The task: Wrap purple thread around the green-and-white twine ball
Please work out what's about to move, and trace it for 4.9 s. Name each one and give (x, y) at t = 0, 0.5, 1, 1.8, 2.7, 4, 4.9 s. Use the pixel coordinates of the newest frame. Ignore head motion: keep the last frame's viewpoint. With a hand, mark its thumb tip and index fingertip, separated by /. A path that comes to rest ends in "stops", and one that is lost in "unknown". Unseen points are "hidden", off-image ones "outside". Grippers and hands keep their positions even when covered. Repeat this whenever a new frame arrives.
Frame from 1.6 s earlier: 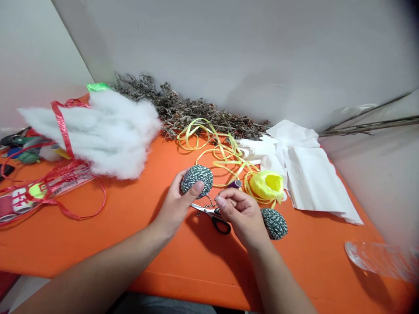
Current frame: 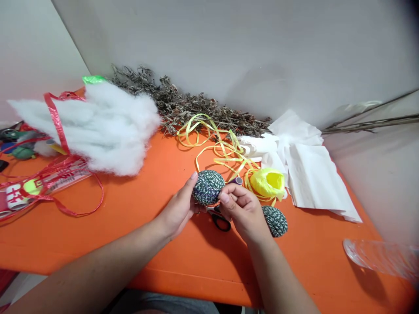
left hand: (197, 173)/(213, 180) (206, 179)/(210, 181) (199, 174)/(209, 180) (193, 175)/(209, 182) (194, 172)/(208, 177) (200, 174)/(210, 179) (197, 172)/(212, 177)

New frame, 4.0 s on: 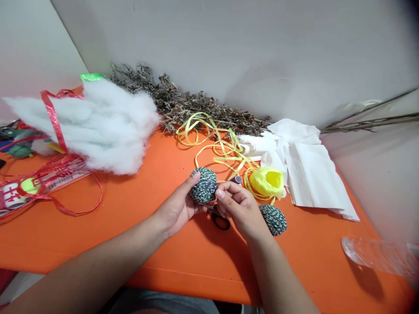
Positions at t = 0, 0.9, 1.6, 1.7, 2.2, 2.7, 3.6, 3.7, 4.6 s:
left hand: (199, 173)/(209, 177) (196, 170)/(211, 176) (195, 170)/(205, 171) (193, 169)/(204, 171) (192, 169)/(205, 172) (191, 170)/(205, 172) (196, 172)/(210, 178) (197, 172)/(210, 177) (204, 175)/(209, 177)

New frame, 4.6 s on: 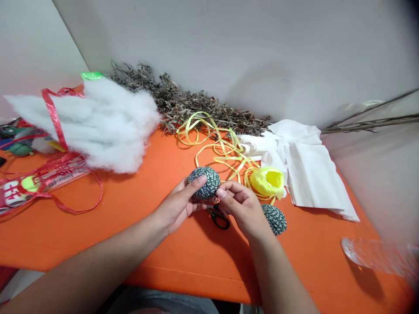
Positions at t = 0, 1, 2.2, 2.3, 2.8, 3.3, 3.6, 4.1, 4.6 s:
green-and-white twine ball: (204, 183) (203, 179) (206, 186) (204, 186) (203, 185) (207, 189) (207, 192) (192, 197) (190, 193)
left hand: (204, 175)/(209, 176) (191, 168)/(209, 176) (200, 176)/(212, 181) (197, 174)/(212, 181) (196, 171)/(210, 179) (203, 178)/(211, 180) (216, 192)/(212, 179) (195, 209)/(199, 182) (191, 201)/(196, 178)
right hand: (217, 190)/(218, 196) (216, 190)/(216, 196) (220, 187)/(221, 191) (219, 186)/(220, 190) (221, 183)/(221, 186) (225, 184)/(222, 186) (226, 186)/(221, 189) (209, 196)/(206, 197) (210, 195)/(208, 197)

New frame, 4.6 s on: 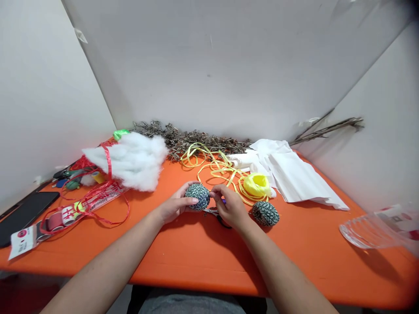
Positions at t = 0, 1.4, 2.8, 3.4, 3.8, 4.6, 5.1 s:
green-and-white twine ball: (197, 196) (203, 202) (195, 189) stops
left hand: (199, 200)/(200, 186) (200, 213)/(203, 192) (199, 193)/(192, 184) stops
right hand: (212, 194)/(211, 197) (214, 195)/(210, 195) (205, 208)/(206, 211) stops

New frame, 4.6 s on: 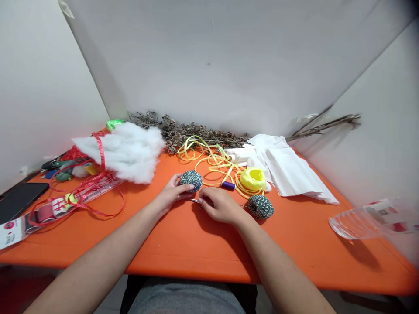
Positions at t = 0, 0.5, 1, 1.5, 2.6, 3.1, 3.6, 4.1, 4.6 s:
green-and-white twine ball: (191, 181) (190, 181) (189, 178) (191, 178) (184, 177) (182, 174) (192, 183) (189, 181) (191, 184)
left hand: (195, 186)/(187, 177) (195, 186)/(187, 177) (194, 183)/(187, 175) (192, 182)/(191, 174) (188, 175)/(184, 172) (180, 168)/(184, 169) (187, 176)/(197, 178) (185, 174)/(195, 177) (189, 179)/(195, 179)
right hand: (201, 201)/(202, 204) (201, 201)/(202, 204) (207, 192)/(208, 196) (220, 175)/(222, 180) (248, 161)/(248, 169) (224, 172)/(236, 156) (195, 198)/(190, 187) (216, 175)/(214, 183) (247, 162)/(240, 167)

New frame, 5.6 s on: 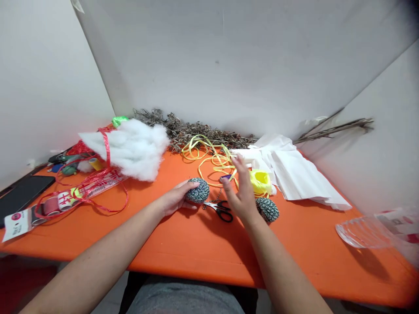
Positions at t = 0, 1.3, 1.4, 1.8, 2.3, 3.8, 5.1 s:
green-and-white twine ball: (197, 190) (200, 193) (200, 191) (199, 188) (192, 177) (186, 180) (192, 182)
left hand: (199, 183)/(202, 184) (206, 190)/(200, 184) (205, 189)/(200, 183) (202, 185)/(199, 180) (189, 172)/(193, 174) (180, 172)/(195, 173) (189, 173)/(195, 175)
right hand: (223, 179)/(230, 157) (215, 190)/(215, 193) (216, 187)/(217, 191) (217, 187)/(218, 190) (246, 165)/(244, 171) (237, 176)/(255, 151) (280, 162)/(266, 154)

